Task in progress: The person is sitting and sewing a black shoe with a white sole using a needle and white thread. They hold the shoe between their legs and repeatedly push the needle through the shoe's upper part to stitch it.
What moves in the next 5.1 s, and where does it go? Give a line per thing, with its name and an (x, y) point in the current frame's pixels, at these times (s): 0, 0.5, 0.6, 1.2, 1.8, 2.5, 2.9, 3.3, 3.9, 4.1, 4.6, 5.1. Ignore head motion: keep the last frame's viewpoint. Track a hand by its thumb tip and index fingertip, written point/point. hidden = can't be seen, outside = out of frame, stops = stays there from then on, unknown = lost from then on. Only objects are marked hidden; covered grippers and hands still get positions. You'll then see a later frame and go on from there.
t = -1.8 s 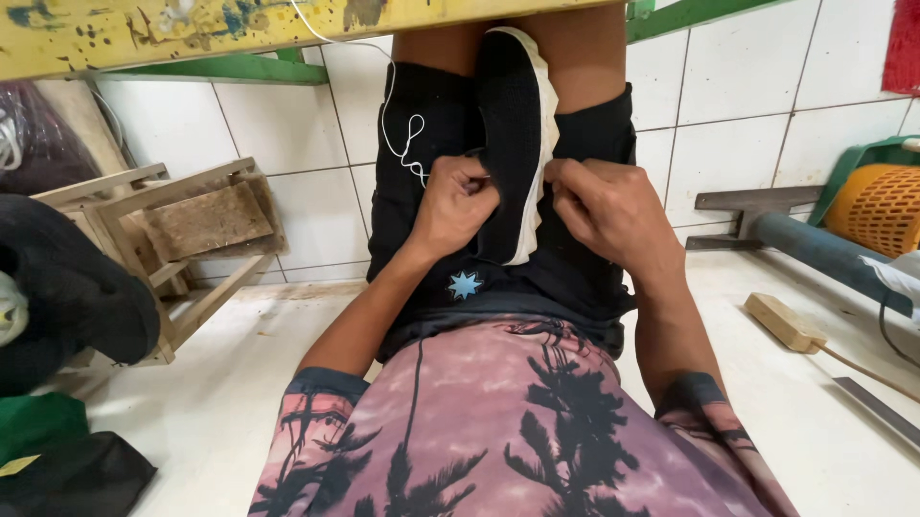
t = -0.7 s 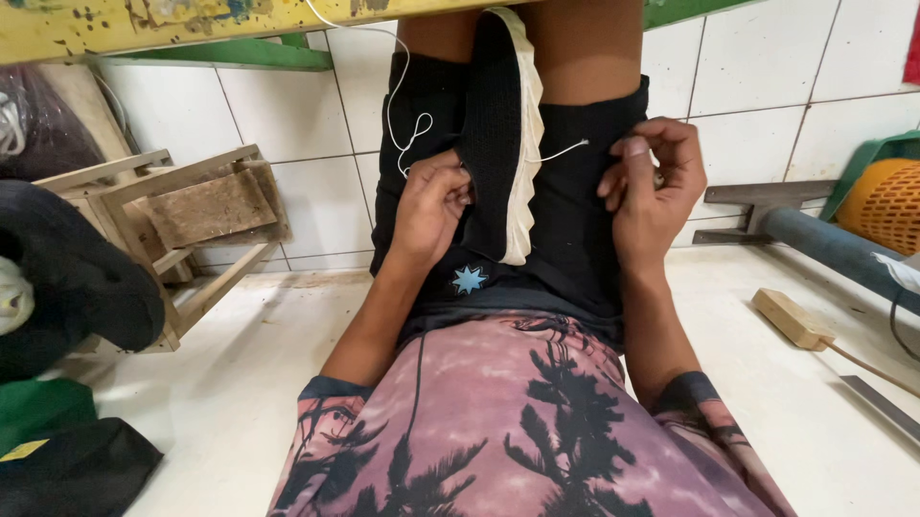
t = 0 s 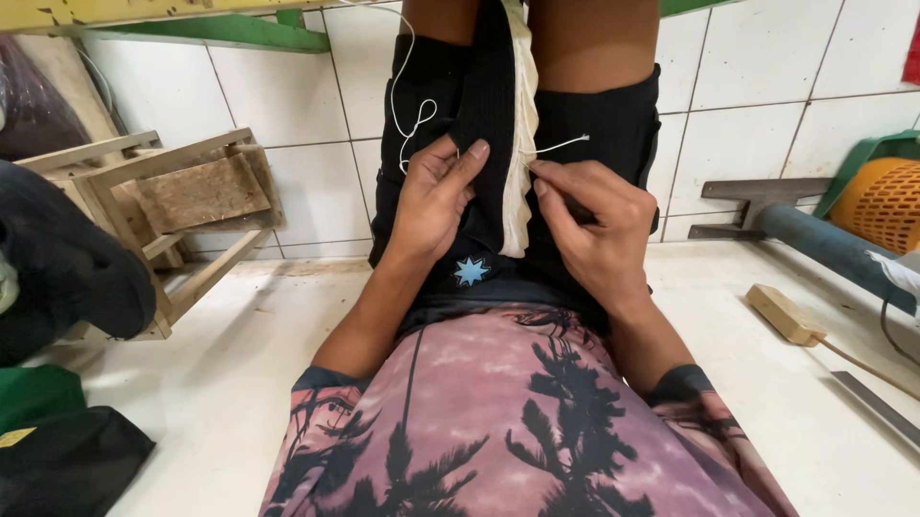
black shoe with white sole: (497, 126) (501, 124) (502, 125) (507, 123) (521, 123) (540, 124) (538, 123) (541, 123) (543, 122) stops
stitching awl with wooden handle: (572, 204) (578, 198) (579, 197) (580, 189) (584, 176) (604, 167) (602, 166) hidden hidden hidden hidden hidden
left hand: (488, 143)/(497, 126) (510, 176)/(502, 153) (512, 175)/(502, 154) (518, 174)/(509, 149) (523, 177)/(518, 162) (513, 188)/(518, 174) (446, 167)/(468, 159) (512, 163)/(516, 166) (521, 170)/(534, 163) (525, 169)/(538, 166) (532, 161)/(548, 151) (532, 167)/(530, 164)
right hand: (540, 176)/(529, 161) (545, 172)/(532, 164) (547, 171)/(534, 163) (553, 167)/(536, 160) (560, 164)/(551, 160) (572, 159)/(578, 160) (573, 155)/(572, 156) (575, 160)/(572, 155) (577, 156)/(576, 160) (578, 150)/(576, 156) (582, 147)/(578, 154) (665, 167)/(655, 163)

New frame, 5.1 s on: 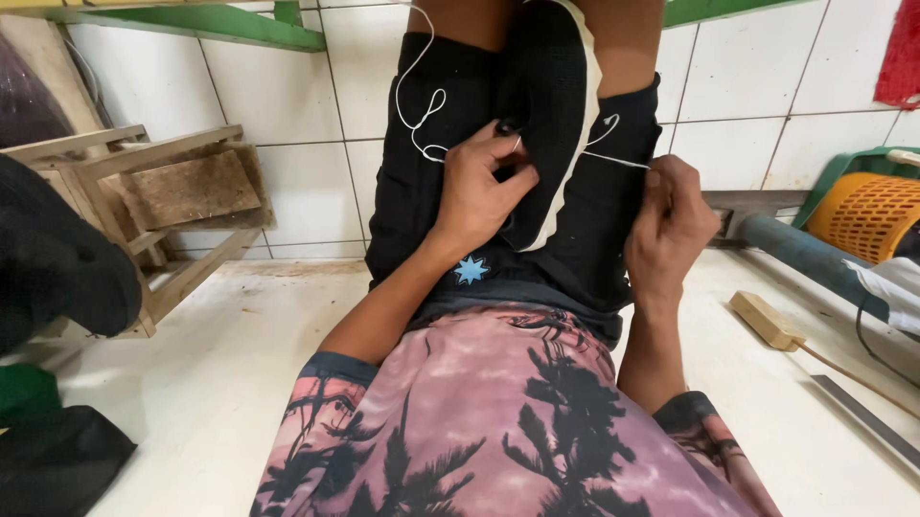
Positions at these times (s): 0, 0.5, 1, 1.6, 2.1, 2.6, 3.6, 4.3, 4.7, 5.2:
black shoe with white sole: (552, 122) (546, 125) (544, 125) (522, 168) stops
stitching awl with wooden handle: hidden (645, 185) (652, 212) hidden hidden hidden hidden hidden hidden (658, 202)
white thread: (415, 128) (414, 129) (409, 131) (435, 143) (450, 140) (436, 142) (466, 149) (467, 151) (461, 152) (444, 145)
left hand: (534, 168)/(532, 165) (525, 167)/(515, 176) (515, 162)/(505, 167) (496, 191)/(491, 222) (480, 214)/(451, 245) (479, 207)/(488, 188) (506, 204)/(515, 200) (490, 208)/(515, 198) (479, 196)/(497, 195) (305, 142)/(335, 170)
right hand: (663, 172)/(653, 167) (628, 152)/(615, 162) (610, 229)/(625, 137) (575, 167)/(566, 165) (552, 191)/(555, 203) (548, 200)/(548, 201) (556, 218)/(537, 209) (551, 213)/(536, 212) (571, 204)/(560, 203) (641, 173)/(647, 165)

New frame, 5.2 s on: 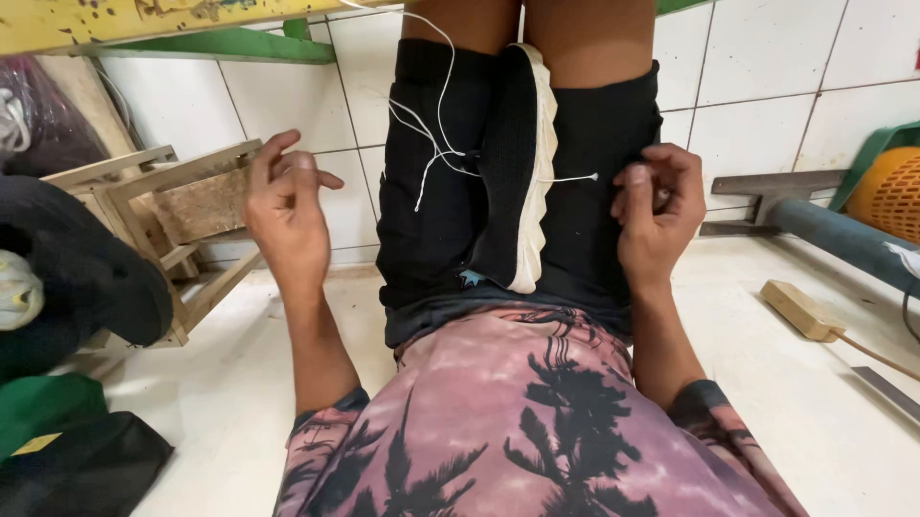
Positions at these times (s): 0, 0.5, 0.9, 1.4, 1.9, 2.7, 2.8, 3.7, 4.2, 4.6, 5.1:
black shoe with white sole: (516, 168) (518, 167) (505, 167) (485, 169) (472, 171) (524, 153) (531, 151) (498, 157) (509, 150) stops
stitching awl with wooden handle: (660, 194) (583, 220) (579, 224) (550, 220) (522, 225) (586, 207) (594, 202) (548, 222) (575, 217) (579, 212) (582, 212)
white thread: (438, 151) (438, 151) (433, 146) (426, 151) (417, 153) (427, 140) (424, 140) (433, 147) stops
left hand: (302, 155)/(334, 180) (529, 228)/(523, 195) (511, 207)/(510, 183) (485, 207)/(483, 187) (471, 211)/(472, 190) (524, 199)/(520, 182) (532, 198)/(528, 178) (499, 202)/(499, 175) (512, 196)/(512, 165) stops
right hand: (640, 165)/(646, 156) (563, 211)/(559, 183) (548, 212)/(561, 175) (517, 197)/(512, 199) (490, 210)/(489, 212) (552, 182)/(552, 177) (563, 177)/(563, 173) (534, 207)/(519, 188) (551, 192)/(535, 179) (549, 188)/(534, 178) (553, 190)/(538, 189)

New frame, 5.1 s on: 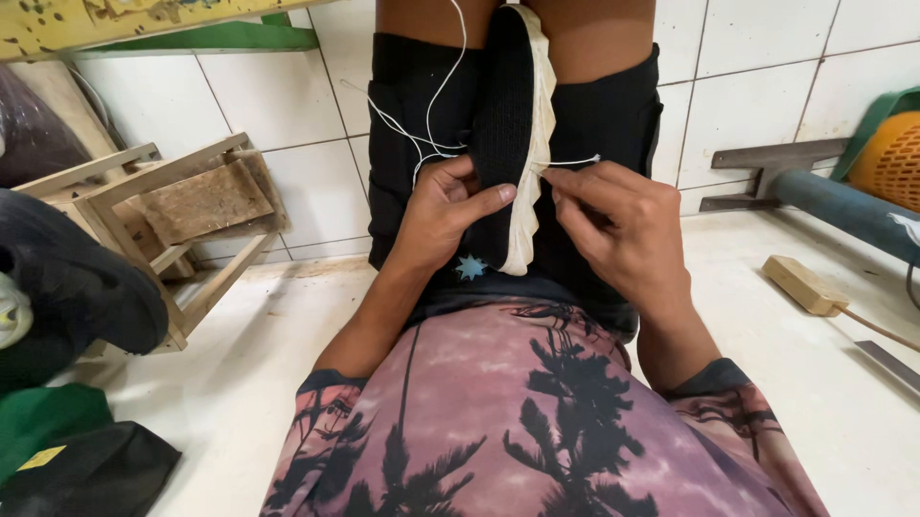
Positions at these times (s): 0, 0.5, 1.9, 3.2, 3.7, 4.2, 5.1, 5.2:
stitching awl with wooden handle: (586, 207) (585, 203) hidden hidden hidden hidden (647, 209) (644, 211)
left hand: (515, 193)/(514, 162) (517, 191)/(514, 159) (519, 185)/(517, 162) (503, 169)/(523, 151) (510, 173)/(521, 151) (512, 179)/(514, 153) (500, 172)/(491, 186) (500, 174)/(492, 190)
right hand: (556, 184)/(539, 183) (560, 183)/(539, 180) (544, 175)/(544, 185) (565, 173)/(563, 180) (565, 166)/(558, 168) (664, 182)/(656, 184) (615, 223)/(627, 138) (590, 193)/(585, 184)

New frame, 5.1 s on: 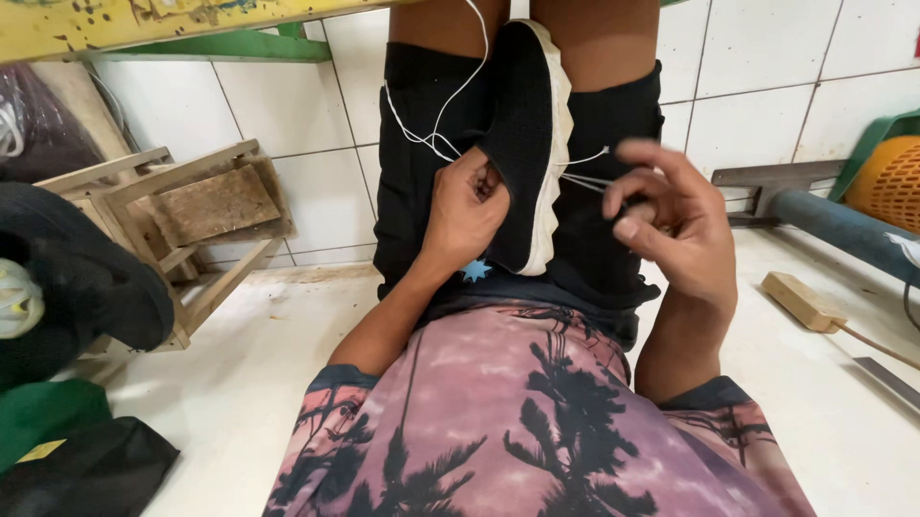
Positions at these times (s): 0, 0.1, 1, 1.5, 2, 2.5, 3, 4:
white thread: (433, 138) (434, 136) (440, 150) (442, 138) (451, 142) (460, 142) (457, 141) (469, 138)
left hand: (507, 177)/(497, 189) (506, 178)/(498, 193) (368, 193)/(372, 210) (474, 196)/(494, 174) (495, 199)/(503, 173) (508, 181)/(510, 191) (499, 211)/(484, 237) (499, 184)/(514, 166)
right hand: (616, 226)/(628, 146) (593, 197)/(588, 188) (537, 190)/(539, 198) (567, 189)/(556, 190) (566, 198)/(551, 201) stops

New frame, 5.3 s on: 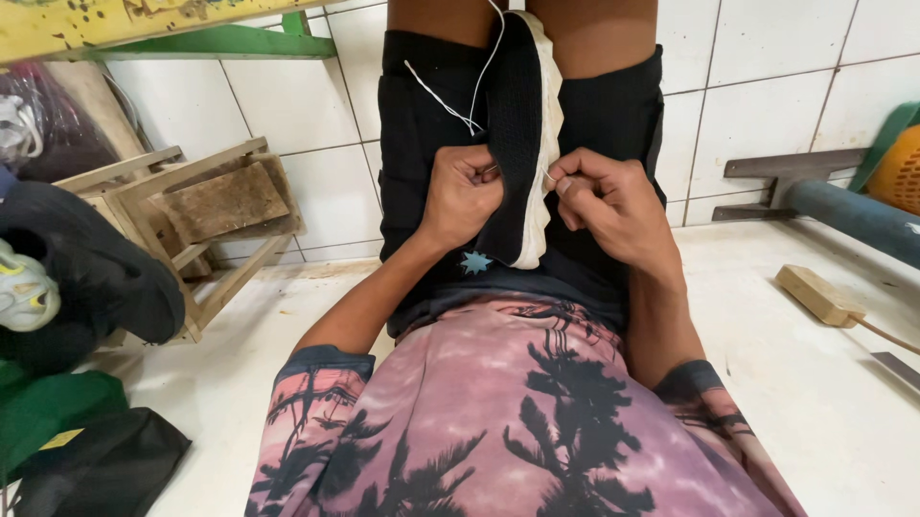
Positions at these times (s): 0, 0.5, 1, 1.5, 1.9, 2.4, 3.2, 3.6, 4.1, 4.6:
stitching awl with wooden handle: hidden hidden hidden (680, 186) (633, 193) (573, 203) (578, 199) (576, 197) (560, 192) (563, 185)
left hand: (520, 169)/(508, 188) (520, 169)/(515, 175) (513, 167)/(505, 180) (519, 187)/(511, 178) (523, 185)/(514, 162) (526, 182)/(518, 163) (527, 183)/(517, 163) (525, 182)/(518, 166) (523, 179)/(516, 156) (464, 169)/(488, 169)
right hand: (561, 183)/(550, 191) (562, 179)/(547, 179) (560, 174)/(543, 179) (680, 152)/(688, 141) (561, 216)/(552, 197) (541, 182)/(530, 170) (547, 182)/(532, 178) (548, 177)/(533, 177) stops

